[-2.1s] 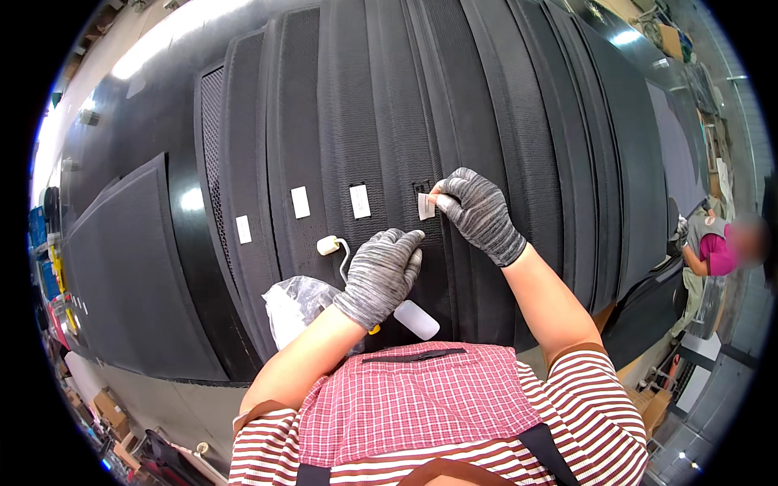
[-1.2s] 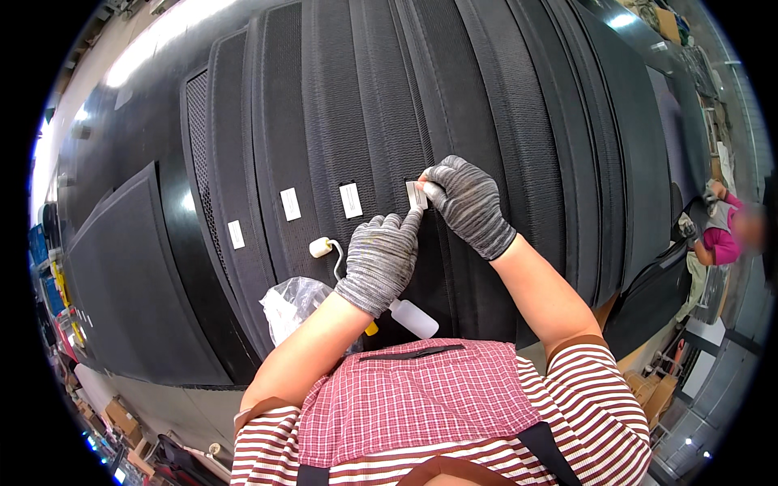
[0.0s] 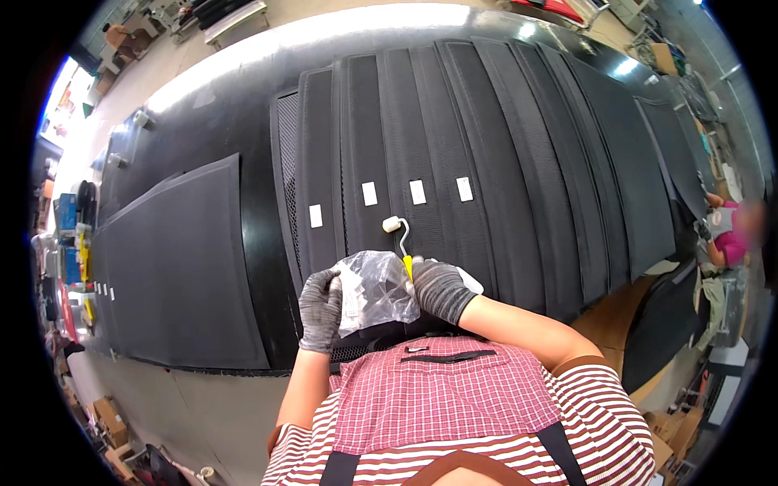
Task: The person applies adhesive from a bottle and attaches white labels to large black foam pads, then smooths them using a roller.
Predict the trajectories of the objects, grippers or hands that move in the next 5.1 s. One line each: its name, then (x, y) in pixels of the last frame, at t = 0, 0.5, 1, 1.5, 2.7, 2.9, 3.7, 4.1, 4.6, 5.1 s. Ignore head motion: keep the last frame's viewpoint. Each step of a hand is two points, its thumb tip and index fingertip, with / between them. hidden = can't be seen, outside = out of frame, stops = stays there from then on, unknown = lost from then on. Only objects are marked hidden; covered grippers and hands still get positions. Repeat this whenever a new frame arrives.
small roller with yellow handle: (407, 258) (460, 239) (484, 206) (484, 192) (483, 205) (451, 183) (460, 266) (480, 251) (573, 206) (585, 216)
white plastic glue bottle: (466, 281) (466, 281) (466, 281) (466, 281) (466, 281) (466, 281) (456, 277) (472, 264) (569, 215) (583, 216)
clear plastic bag of labels: (373, 289) (373, 289) (373, 289) (373, 289) (373, 289) (373, 289) (391, 275) (392, 265) (419, 258) (432, 257)
left hand: (336, 278)/(335, 271) (353, 280)/(351, 264) (351, 282)/(349, 268) (350, 282)/(348, 268) (351, 281)/(348, 266) (349, 281)/(347, 266) (396, 308)/(385, 274) (384, 285)/(379, 271) (412, 288)/(389, 266) (429, 266)/(400, 257)
right hand: (404, 277)/(416, 269) (469, 264)/(473, 251) (487, 222)/(492, 202) (486, 215)/(491, 191) (487, 222)/(488, 199) (459, 201)/(459, 178) (458, 279)/(471, 259) (474, 272)/(482, 254) (568, 224)/(571, 212) (580, 235)/(583, 222)

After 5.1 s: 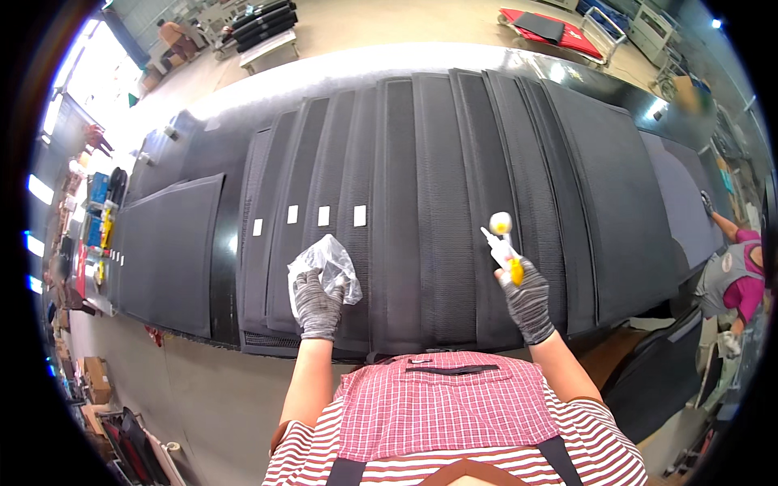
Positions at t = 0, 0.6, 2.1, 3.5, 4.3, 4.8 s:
small white label: hidden hidden hidden (419, 288) (406, 260) (408, 264)
small roller with yellow handle: (512, 253) (477, 280) stops
white plastic glue bottle: (502, 252) (506, 255) (506, 255) (506, 255) (479, 210) (428, 192)
clear plastic bag of labels: (325, 272) (343, 287) (397, 298) (409, 324) (401, 309) (401, 309)
left hand: (339, 284)/(317, 272) (323, 289)/(322, 287) (369, 288)/(366, 276) (410, 290)/(412, 277) (400, 263)/(399, 257) (401, 269)/(399, 261)
right hand: (498, 273)/(508, 259) (482, 300)/(490, 280) (381, 307)/(371, 290) (427, 289)/(424, 289) (487, 207)/(487, 200) (423, 197)/(435, 187)

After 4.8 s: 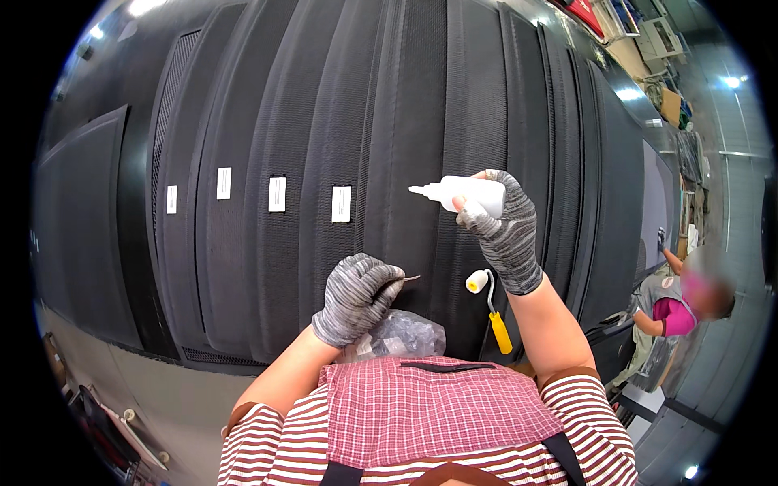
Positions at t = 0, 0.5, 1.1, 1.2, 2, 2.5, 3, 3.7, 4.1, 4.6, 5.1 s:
white plastic glue bottle: (466, 194) (450, 190) (447, 206) (448, 212) (446, 196) (462, 192) (460, 209) (458, 229) (457, 226) (453, 214) (452, 219)
right hand: (457, 201)/(469, 181) (436, 195)/(452, 177) (434, 211)/(450, 190) (434, 220)/(451, 198) (432, 202)/(448, 183) (450, 195)/(463, 179) (448, 214)/(464, 194) (443, 235)/(462, 211) (443, 230)/(461, 208) (441, 218)/(457, 196) (438, 223)/(455, 198)

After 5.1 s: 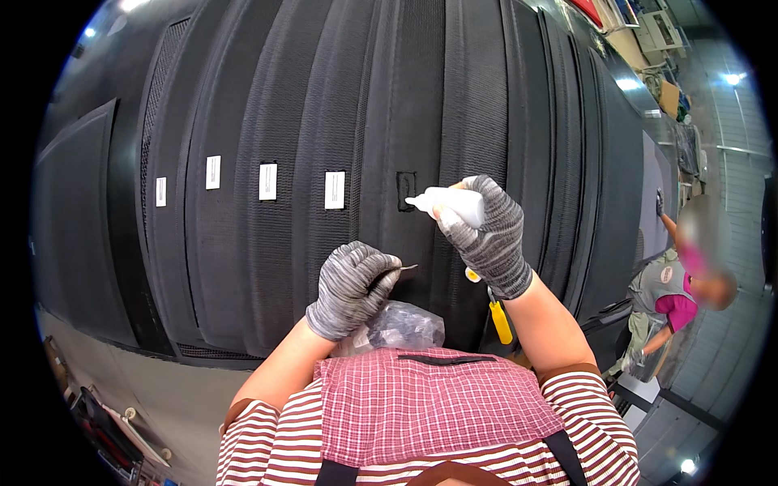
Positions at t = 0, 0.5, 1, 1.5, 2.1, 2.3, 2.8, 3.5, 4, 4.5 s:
small white label: (406, 267) (406, 267) (393, 259) (416, 246) (416, 221) (415, 215) (405, 198) (404, 194) stops
white plastic glue bottle: (451, 205) (458, 193) (522, 223) (535, 235) stops
right hand: (436, 210)/(454, 184) (450, 200)/(466, 178) (532, 238)/(531, 217) (545, 240)/(549, 234) (434, 219)/(434, 211) (424, 202)/(426, 197) (411, 187)/(418, 183) (408, 182)/(414, 178) (405, 181)/(413, 176) (487, 241)/(498, 228)

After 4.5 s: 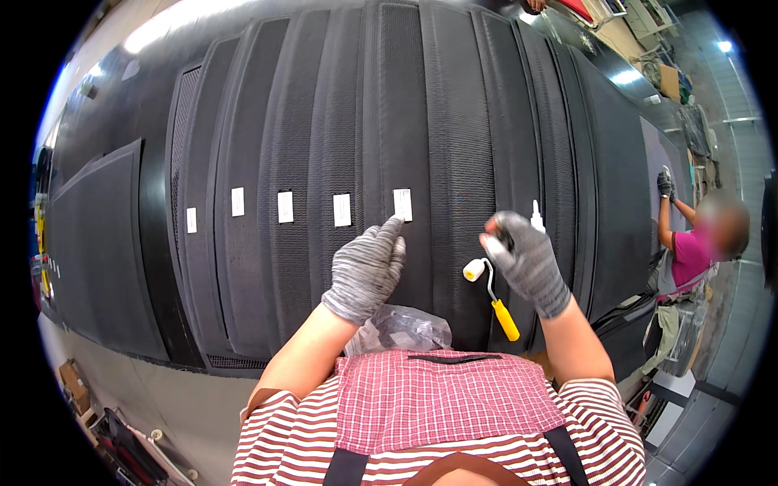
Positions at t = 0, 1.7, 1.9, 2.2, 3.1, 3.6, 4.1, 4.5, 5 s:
small roller with yellow handle: (496, 300) (427, 215) (437, 265) (422, 245) (436, 274) (483, 232) (566, 244) (569, 252) (579, 259)
white plastic glue bottle: (537, 224) (537, 224) (537, 224) (537, 224) (537, 224) (537, 224) (537, 224) (537, 224) (518, 232)
left hand: (396, 242)/(397, 222) (389, 266)/(391, 257) (389, 267)/(391, 257) (389, 266)/(392, 257) (384, 267)/(387, 258) (379, 260)/(384, 252) (337, 240)/(340, 231) (324, 300)/(333, 267) (359, 312)/(354, 294)
right hand: (481, 242)/(491, 229) (433, 239)/(427, 204) (444, 285)/(435, 252) (429, 263)/(422, 228) (447, 293)/(436, 259) (470, 252)/(480, 219) (550, 248)/(556, 244) (559, 244)/(563, 231) (500, 230)/(514, 217)

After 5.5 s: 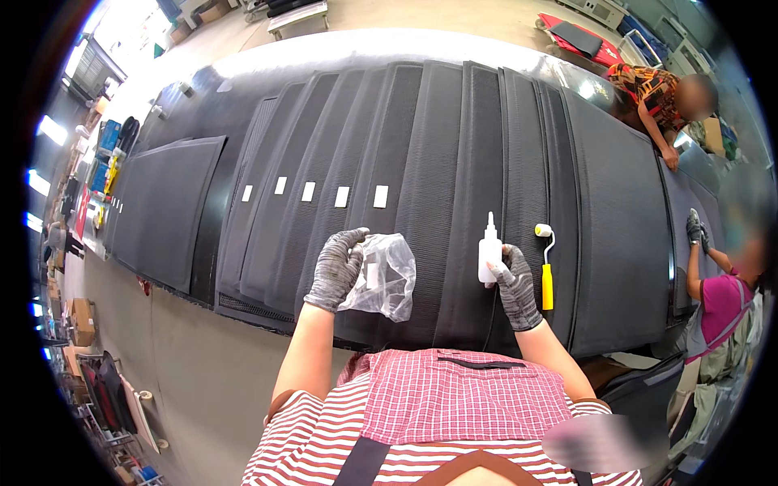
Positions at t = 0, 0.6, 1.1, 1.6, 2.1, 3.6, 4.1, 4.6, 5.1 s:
white plastic glue bottle: (490, 255) (479, 262) (479, 254) (498, 254) (496, 254) (444, 175) (440, 178) (437, 190) (442, 186)
left hand: (360, 248)/(365, 233) (357, 224)/(365, 207) (344, 181)/(337, 161) (484, 328)/(509, 314) (354, 272)/(350, 257) (329, 243)/(333, 235) stops
right hand: (488, 261)/(494, 249) (479, 271)/(487, 256) (466, 264)/(477, 247) (502, 258)/(504, 244) (506, 257)/(502, 245) (450, 195)/(463, 181) (446, 201)/(457, 185) (445, 215)/(450, 199) (447, 210)/(459, 194)

